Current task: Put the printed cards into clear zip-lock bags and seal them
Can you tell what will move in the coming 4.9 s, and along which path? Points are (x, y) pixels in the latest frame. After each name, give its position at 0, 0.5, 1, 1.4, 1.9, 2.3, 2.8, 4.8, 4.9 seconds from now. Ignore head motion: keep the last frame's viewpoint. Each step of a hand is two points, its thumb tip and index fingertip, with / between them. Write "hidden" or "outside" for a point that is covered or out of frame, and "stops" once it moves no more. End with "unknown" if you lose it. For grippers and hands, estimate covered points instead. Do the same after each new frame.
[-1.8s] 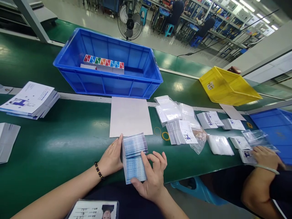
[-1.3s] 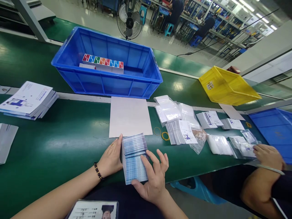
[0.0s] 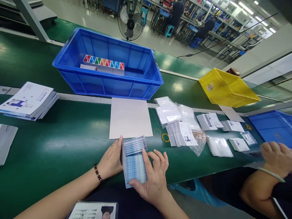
stack of printed cards: (135, 161) (135, 161) (135, 162) (135, 162) (135, 162) (134, 162) (134, 163) (137, 130) (136, 132)
left hand: (129, 160)/(121, 135) (129, 158)/(122, 136) (129, 158)/(122, 135) (130, 158)/(122, 135) (130, 159)/(122, 135) (129, 158)/(122, 135) (128, 158)/(122, 135) (94, 176)/(88, 160) (82, 177)/(78, 160)
right hand: (129, 180)/(143, 150) (130, 182)/(142, 154) (129, 181)/(143, 148) (129, 180)/(142, 151) (128, 176)/(143, 145) (128, 174)/(141, 148) (126, 170)/(140, 142) (148, 130)/(147, 129) (151, 131)/(149, 127)

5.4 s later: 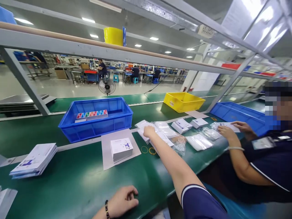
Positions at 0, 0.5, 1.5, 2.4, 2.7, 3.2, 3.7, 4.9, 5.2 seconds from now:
pack of clear zip-lock bags: (144, 128) (144, 127) (149, 119) (118, 198) (120, 193) (111, 193) stops
left hand: (138, 200)/(138, 196) (133, 197)/(135, 191) (133, 190)/(134, 183) (101, 188)/(104, 188) (112, 189)/(112, 192) (134, 183)/(127, 185) (131, 187)/(129, 190) (133, 182)/(131, 190) (131, 180)/(127, 191)
right hand: (143, 132)/(144, 130) (142, 132)/(144, 131) (154, 111)/(152, 112) (134, 185)/(136, 189) (132, 183)/(136, 183) (130, 185)/(127, 183) (128, 191)/(132, 192) (129, 184)/(131, 195) (127, 183)/(130, 194)

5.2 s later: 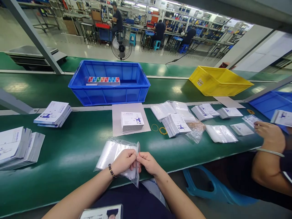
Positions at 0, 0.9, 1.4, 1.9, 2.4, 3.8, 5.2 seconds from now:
pack of clear zip-lock bags: (118, 159) (120, 166) (92, 185) (97, 166) (90, 173) (76, 148) (72, 142)
left hand: (139, 154)/(134, 161) (111, 160)/(105, 172) (85, 149)/(98, 170) (80, 165)/(93, 144) (73, 177)/(85, 158) (41, 140)/(49, 143) (98, 140)/(95, 138)
right hand: (135, 156)/(136, 164) (139, 153)/(145, 160) (103, 154)/(82, 157) (122, 154)/(114, 155) (114, 164)/(114, 149) (93, 146)/(93, 141) unknown

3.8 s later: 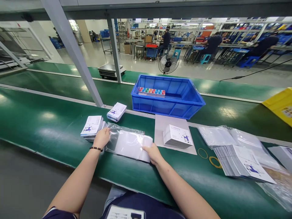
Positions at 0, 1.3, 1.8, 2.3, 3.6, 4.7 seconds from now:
pack of clear zip-lock bags: (128, 144) (126, 137) stops
clear zip-lock bag: hidden hidden hidden (155, 150) (173, 165) (177, 178)
left hand: (111, 128)/(112, 132) (143, 143)/(140, 141) (141, 141)/(140, 143) (156, 148)/(155, 151) (175, 165)/(170, 171) (174, 162)/(173, 166)

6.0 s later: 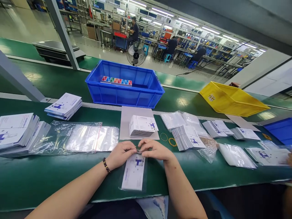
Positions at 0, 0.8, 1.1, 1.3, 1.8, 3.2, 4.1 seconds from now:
clear zip-lock bag: (134, 171) (138, 164) (137, 166) (135, 168) (139, 174) stops
white card with purple print: (134, 172) (137, 165) (136, 167) (135, 170) (138, 175) stops
clear zip-lock bag: hidden hidden hidden hidden (108, 139) (126, 162) (136, 165)
left hand: (136, 150)/(138, 155) (136, 146)/(134, 148) (135, 146)/(133, 149) (135, 148)/(135, 151) (108, 140)/(105, 142) (134, 147)/(129, 153) (129, 148)/(128, 152)
right hand: (142, 153)/(140, 153) (140, 146)/(142, 149) (139, 146)/(140, 150) (138, 148)/(138, 151) (140, 144)/(140, 146) (137, 144)/(138, 152) (153, 136)/(152, 135)

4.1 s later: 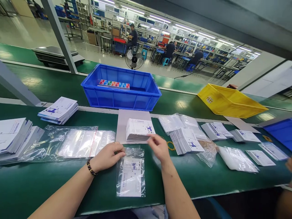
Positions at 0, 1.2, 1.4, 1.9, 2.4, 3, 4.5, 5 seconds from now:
clear zip-lock bag: (131, 171) (132, 172) (129, 176) (131, 173) (133, 172) (133, 157) hidden hidden
white card with purple print: (142, 127) (134, 166) (129, 179) (131, 175) (133, 174) (135, 159) hidden hidden
left hand: (124, 152)/(123, 157) (132, 154)/(133, 159) (132, 151)/(133, 151) (131, 150)/(130, 153) (128, 149)/(129, 151) (128, 149)/(129, 151) unknown
right hand: (148, 140)/(148, 138) (142, 151)/(139, 151) (137, 162)/(133, 162) (135, 150)/(137, 154) stops

